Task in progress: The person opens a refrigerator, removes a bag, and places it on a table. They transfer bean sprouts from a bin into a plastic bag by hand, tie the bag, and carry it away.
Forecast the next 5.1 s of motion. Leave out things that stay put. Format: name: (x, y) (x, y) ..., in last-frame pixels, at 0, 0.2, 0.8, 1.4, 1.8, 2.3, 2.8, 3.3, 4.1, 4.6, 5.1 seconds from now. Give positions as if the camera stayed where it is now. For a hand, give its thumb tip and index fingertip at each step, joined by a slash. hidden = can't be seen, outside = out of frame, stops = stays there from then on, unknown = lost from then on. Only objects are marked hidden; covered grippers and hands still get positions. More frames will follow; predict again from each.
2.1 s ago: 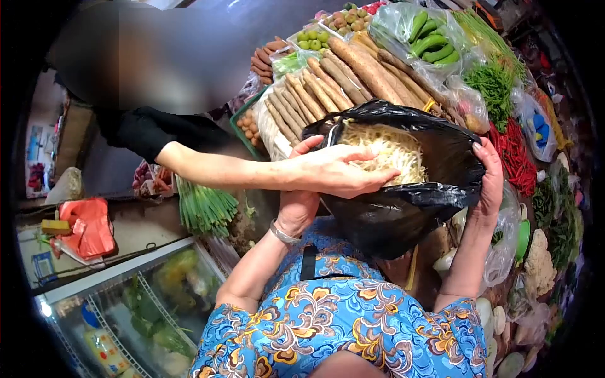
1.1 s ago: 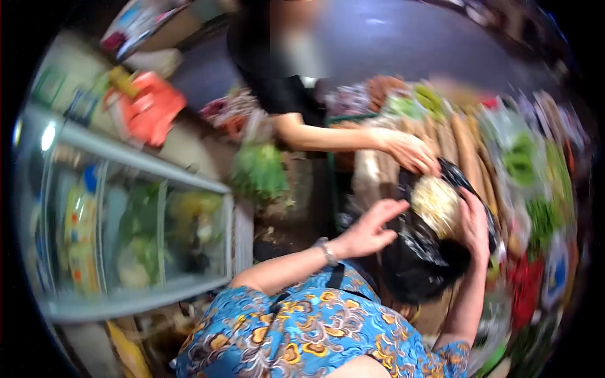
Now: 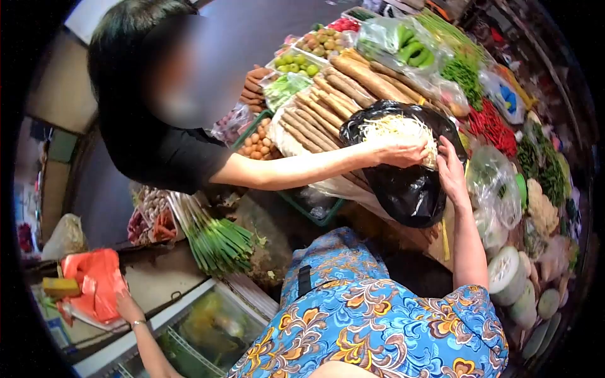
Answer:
thin translucent pink plastic bag: (95, 283) (97, 283) (115, 290) (231, 274) (246, 268) (251, 267) (254, 250) (281, 250) (244, 253) (229, 248) (274, 253)
left hand: (125, 295)/(124, 293) (123, 298)/(122, 298) (148, 268)/(148, 270) (246, 280)/(244, 279) (248, 276)/(247, 275) (252, 278)/(250, 277) (258, 260)/(259, 258) (262, 253)/(266, 247) (249, 234)/(252, 224) (215, 234)/(223, 222) (261, 262)/(258, 256)
right hand: (440, 157)/(442, 140) (433, 177)/(435, 163) (421, 188)/(433, 153) (427, 176)/(430, 155) (439, 150)/(440, 135) (419, 142)/(416, 121) (439, 157)/(439, 141) (439, 163)/(441, 151) (329, 221)/(328, 210) (287, 238)/(280, 228) (320, 203)/(307, 200)

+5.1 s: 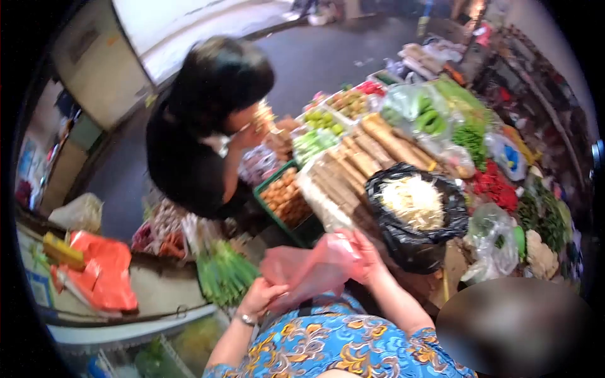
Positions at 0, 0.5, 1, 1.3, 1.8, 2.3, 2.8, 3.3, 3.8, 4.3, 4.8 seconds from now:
thin translucent pink plastic bag: (312, 267) (311, 275) (317, 289) (322, 295) (328, 286) (337, 276) (354, 266) (346, 263) (312, 249) (302, 240) (320, 232)
left hand: (285, 284)/(283, 279) (293, 284)/(292, 282) (307, 294)/(307, 291) (309, 299)/(310, 295) (307, 298)/(310, 297) (297, 291)/(290, 284) (362, 284)/(362, 282) (333, 270)/(335, 270) (281, 250)/(283, 252) (263, 252)/(269, 254) (257, 219)/(271, 214)
right hand: (345, 239)/(334, 236) (355, 253)/(332, 263) (351, 273)/(344, 274) (354, 272)/(353, 274) (360, 265)/(357, 267) (369, 256)/(369, 257) (361, 287)/(367, 280) (352, 260)/(363, 262) (339, 232)/(335, 233) (351, 207)/(352, 211) (376, 206)/(369, 214)

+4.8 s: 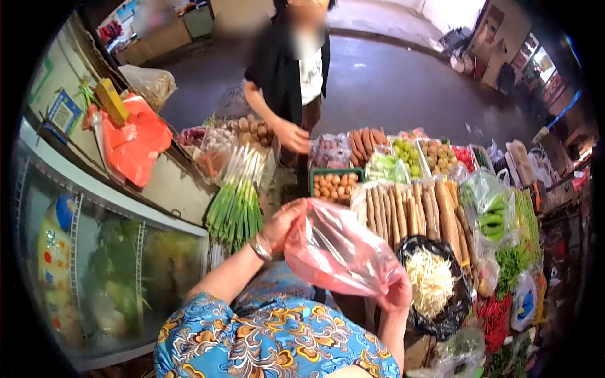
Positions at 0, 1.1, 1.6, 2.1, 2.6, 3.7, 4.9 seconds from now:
black plastic bag of bean sprouts: (435, 286) (435, 286) (427, 284) (437, 285) (423, 297) stops
thin translucent pink plastic bag: (342, 250) (427, 320) (420, 322) (419, 325) (427, 331) (442, 325) (432, 305)
left hand: (301, 200)/(315, 205) (375, 304)/(379, 304) (415, 248)/(411, 246) (428, 260)/(429, 256) (423, 258)/(442, 242) (439, 312)/(457, 301) (416, 294)/(430, 284)
right hand: (401, 264)/(391, 265) (466, 328)/(461, 301) (465, 335)/(461, 311) (466, 345)/(461, 319) (472, 346)/(466, 327) (457, 326)/(460, 308) (436, 332)/(445, 317)

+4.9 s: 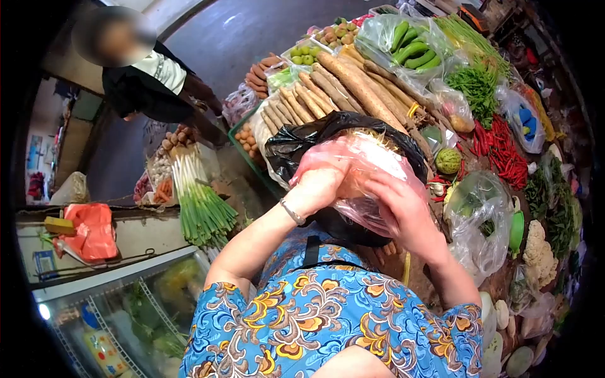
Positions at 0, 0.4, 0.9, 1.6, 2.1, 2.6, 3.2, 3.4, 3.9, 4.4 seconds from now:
thin translucent pink plastic bag: (359, 180) (348, 162) (345, 152) (353, 169) (348, 151) (348, 150) (358, 161) (356, 163) (355, 167) (345, 160)
left hand: (341, 177)/(348, 156) (331, 185)/(332, 144) (326, 164)/(327, 143) (331, 184)/(331, 177) (339, 167)/(338, 132) (341, 159)/(338, 133) (356, 168)/(351, 136) (353, 171)/(349, 138) (351, 172)/(349, 139) (339, 171)/(335, 136)
right hand: (383, 210)/(373, 186) (385, 179)/(378, 129) (373, 162)/(361, 121) (379, 182)/(374, 138) (372, 168)/(357, 117) (368, 165)/(361, 116) (381, 176)/(370, 131) (378, 181)/(371, 131) (378, 183)/(370, 131) (377, 188)/(371, 134)

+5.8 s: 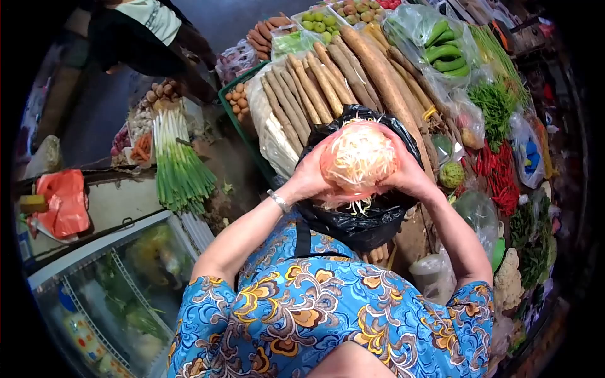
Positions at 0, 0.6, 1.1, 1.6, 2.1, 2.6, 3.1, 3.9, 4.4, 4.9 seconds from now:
thin translucent pink plastic bag: (360, 159) (360, 157) (371, 160) (384, 168) (370, 162) (374, 161) (374, 154) (389, 166) (386, 150) (395, 155)
left hand: (351, 180)/(343, 134) (352, 185)/(343, 130) (358, 193)/(360, 131) (374, 186)/(381, 158) (352, 156)/(358, 152) (342, 186)/(333, 141) (359, 186)/(353, 174) (350, 158)/(365, 143) (344, 119)/(346, 117) (360, 105)/(365, 112)
right hand: (374, 183)/(380, 127) (375, 178)/(377, 128) (393, 188)/(379, 141) (409, 184)/(394, 162) (415, 185)/(404, 162) (400, 192)/(406, 175) (395, 177)/(392, 166) (439, 159)/(432, 151) (465, 131)/(458, 120) (362, 229)/(362, 219)

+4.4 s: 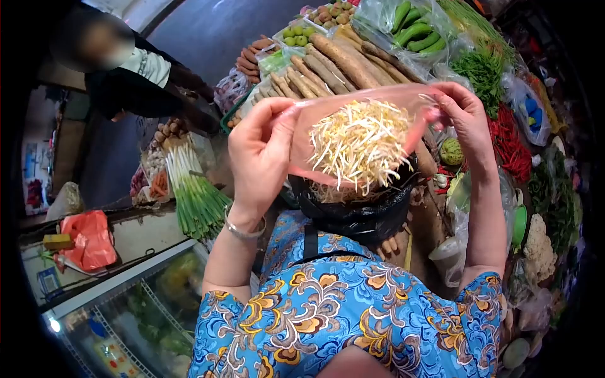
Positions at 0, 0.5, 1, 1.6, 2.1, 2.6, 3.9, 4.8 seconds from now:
thin translucent pink plastic bag: (359, 137) (365, 138) (354, 146) stops
left hand: (298, 117)/(301, 115) (315, 102)/(323, 106) (316, 172)/(292, 127) (313, 209)/(308, 181) (323, 226)/(324, 188) (323, 224)/(324, 190) (319, 219)/(311, 190) (273, 158)/(281, 164)
right hand: (436, 98)/(428, 89) (358, 219)/(357, 209) (379, 219)/(380, 216) (366, 226)/(358, 202) (357, 234)/(348, 197) (368, 233)/(359, 209) (396, 149)/(399, 124) (440, 113)/(430, 112)

